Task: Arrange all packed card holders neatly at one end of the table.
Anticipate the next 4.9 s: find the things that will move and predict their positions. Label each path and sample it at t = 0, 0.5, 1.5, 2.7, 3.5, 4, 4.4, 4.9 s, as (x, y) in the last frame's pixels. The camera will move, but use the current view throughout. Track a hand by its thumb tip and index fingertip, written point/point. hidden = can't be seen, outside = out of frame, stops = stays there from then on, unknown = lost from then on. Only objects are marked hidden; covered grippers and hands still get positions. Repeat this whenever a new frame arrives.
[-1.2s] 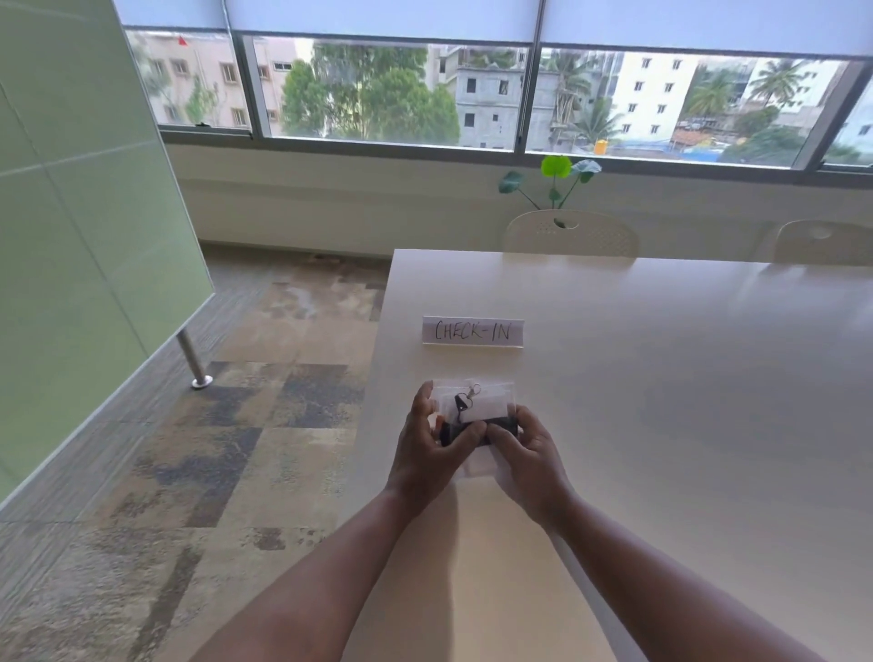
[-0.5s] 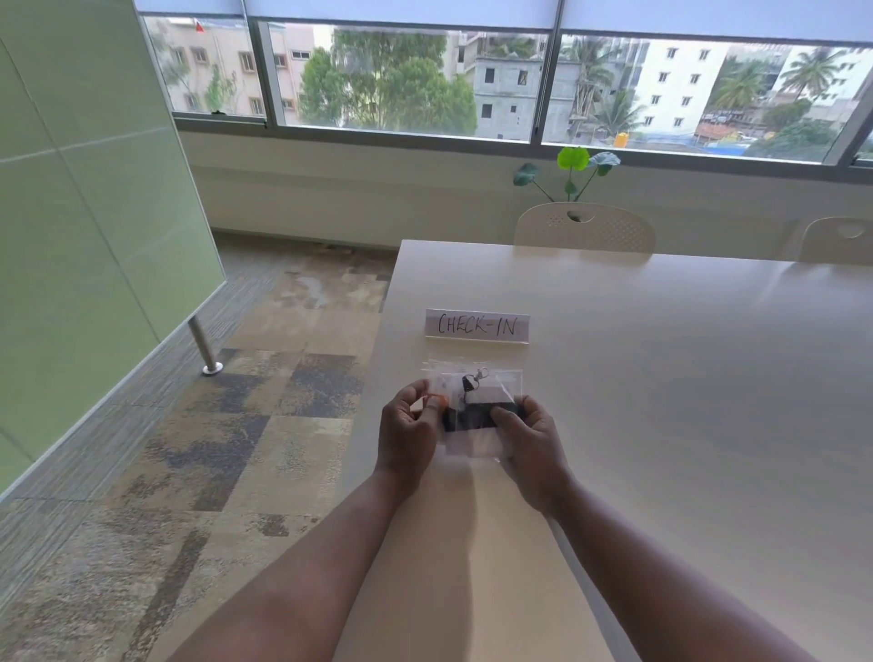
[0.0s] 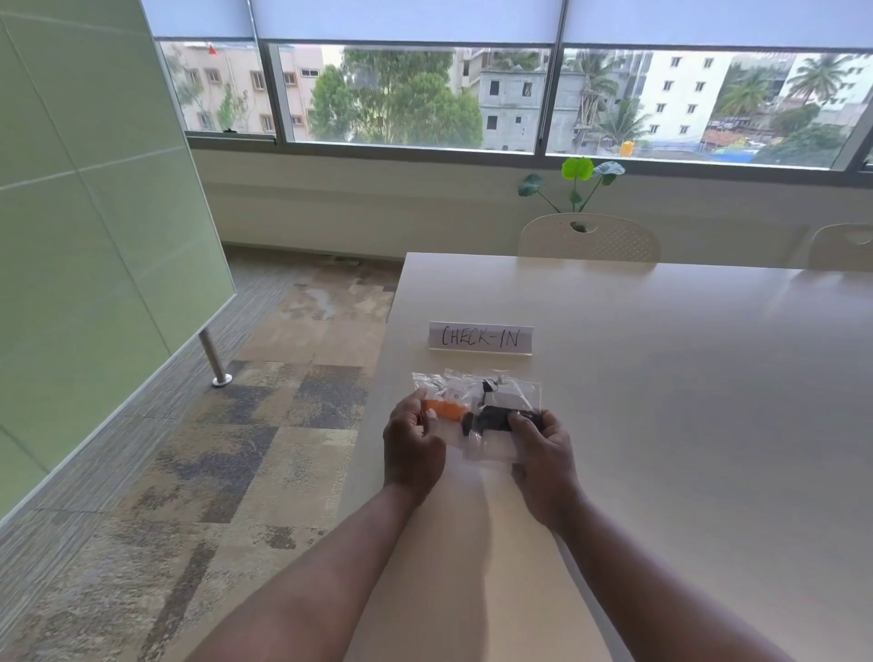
packed card holders with black lanyards: (503, 418) (499, 412) (529, 408) (526, 410) (531, 408) (532, 412) (536, 410) (542, 409)
left hand: (427, 412)/(428, 390) (416, 407)/(417, 394) (459, 414)/(447, 390) (465, 417)/(437, 384) (454, 416)/(435, 386) (445, 421)/(438, 389) (475, 433)/(470, 395) (481, 434)/(465, 395)
right hand: (511, 415)/(510, 412) (507, 409)/(507, 407) (551, 394)/(553, 391) (515, 438)/(533, 402) (527, 431)/(535, 397) (526, 425)/(551, 395) (522, 430)/(529, 397) (520, 432)/(531, 402)

